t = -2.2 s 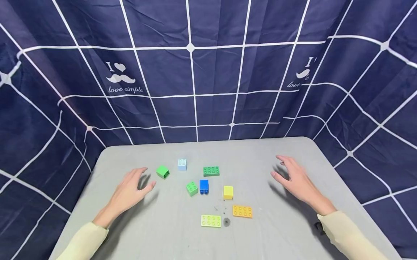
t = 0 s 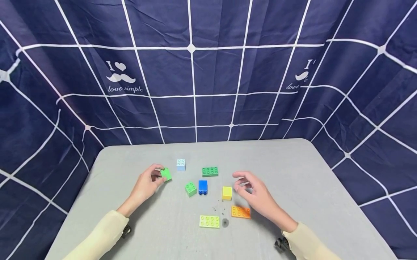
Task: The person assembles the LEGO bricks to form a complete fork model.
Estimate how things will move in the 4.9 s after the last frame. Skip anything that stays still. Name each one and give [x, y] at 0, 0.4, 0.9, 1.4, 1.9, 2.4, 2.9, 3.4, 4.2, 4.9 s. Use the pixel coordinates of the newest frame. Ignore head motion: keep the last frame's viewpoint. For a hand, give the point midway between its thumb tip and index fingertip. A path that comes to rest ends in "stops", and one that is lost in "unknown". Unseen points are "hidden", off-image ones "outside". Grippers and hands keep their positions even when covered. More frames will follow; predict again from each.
green square brick: [166, 175] [166, 178] [165, 181] [165, 183] stops
left hand: [169, 175] [169, 180] [168, 182] [169, 186] stops
right hand: [240, 182] [231, 184] [223, 188] [214, 189] [207, 190] [200, 190] [198, 187] [196, 189] [195, 191] [189, 186]

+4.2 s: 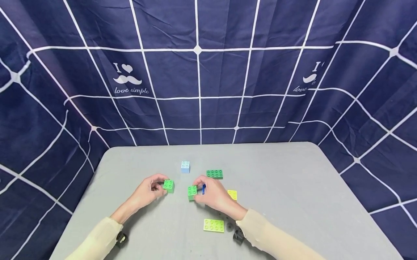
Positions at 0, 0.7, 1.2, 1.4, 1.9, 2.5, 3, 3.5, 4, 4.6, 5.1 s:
green square brick: [192, 193] [188, 188] [184, 185] [182, 185] [175, 181] [172, 181] [170, 181] stops
right hand: [200, 194] [193, 189] [190, 186] [188, 186] [181, 183] [178, 182] [177, 182] stops

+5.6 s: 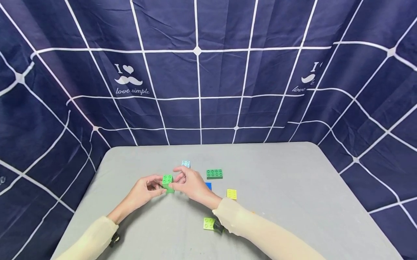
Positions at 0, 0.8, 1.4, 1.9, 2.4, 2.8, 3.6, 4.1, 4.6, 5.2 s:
orange flat plate: [249, 214] [249, 214] [249, 214] [249, 214] [249, 214] [249, 214] [248, 217] [239, 217] [234, 220] [235, 220]
left hand: [170, 186] [162, 196] [183, 211] [200, 216] [211, 222] [215, 228] [215, 228] [215, 224] stops
right hand: [176, 179] [186, 183] [203, 192] [221, 201] [243, 210] [250, 216] [253, 222] [244, 221] [239, 223] [239, 224]

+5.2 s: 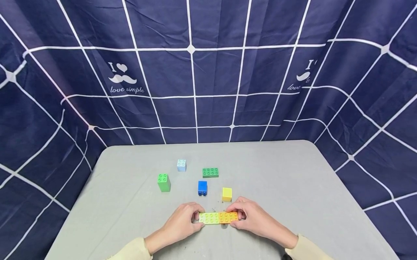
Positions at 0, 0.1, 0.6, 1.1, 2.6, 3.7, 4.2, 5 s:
yellow square brick: [227, 194] [227, 194] [227, 194] [227, 194] [227, 194] [235, 202] [238, 208] [237, 214]
right hand: [234, 222] [234, 221] [235, 221] [237, 217] [234, 197] [242, 203] [245, 210] [244, 217]

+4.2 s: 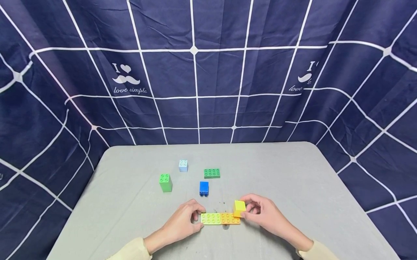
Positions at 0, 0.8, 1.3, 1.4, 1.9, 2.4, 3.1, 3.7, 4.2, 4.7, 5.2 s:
yellow square brick: [239, 209] [238, 214] stops
left hand: [210, 223] [209, 224] [208, 224] [208, 224] [209, 224] [209, 224] [209, 224] [209, 223] [207, 215] [204, 203] [204, 195]
right hand: [246, 211] [246, 218] [245, 219] stops

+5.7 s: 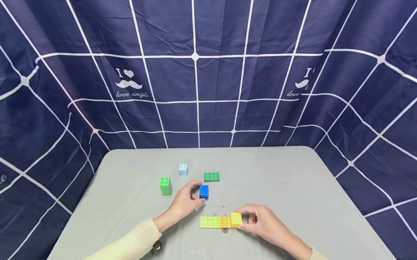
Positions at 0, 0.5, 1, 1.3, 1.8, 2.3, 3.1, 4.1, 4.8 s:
dark blue square brick: [204, 192] [204, 192] [206, 192] [205, 192] [203, 193] [203, 193] [207, 201] [213, 211] [218, 217]
left hand: [209, 194] [209, 195] [210, 195] [212, 192] [210, 196] [209, 196] [213, 204] [219, 214] [224, 221]

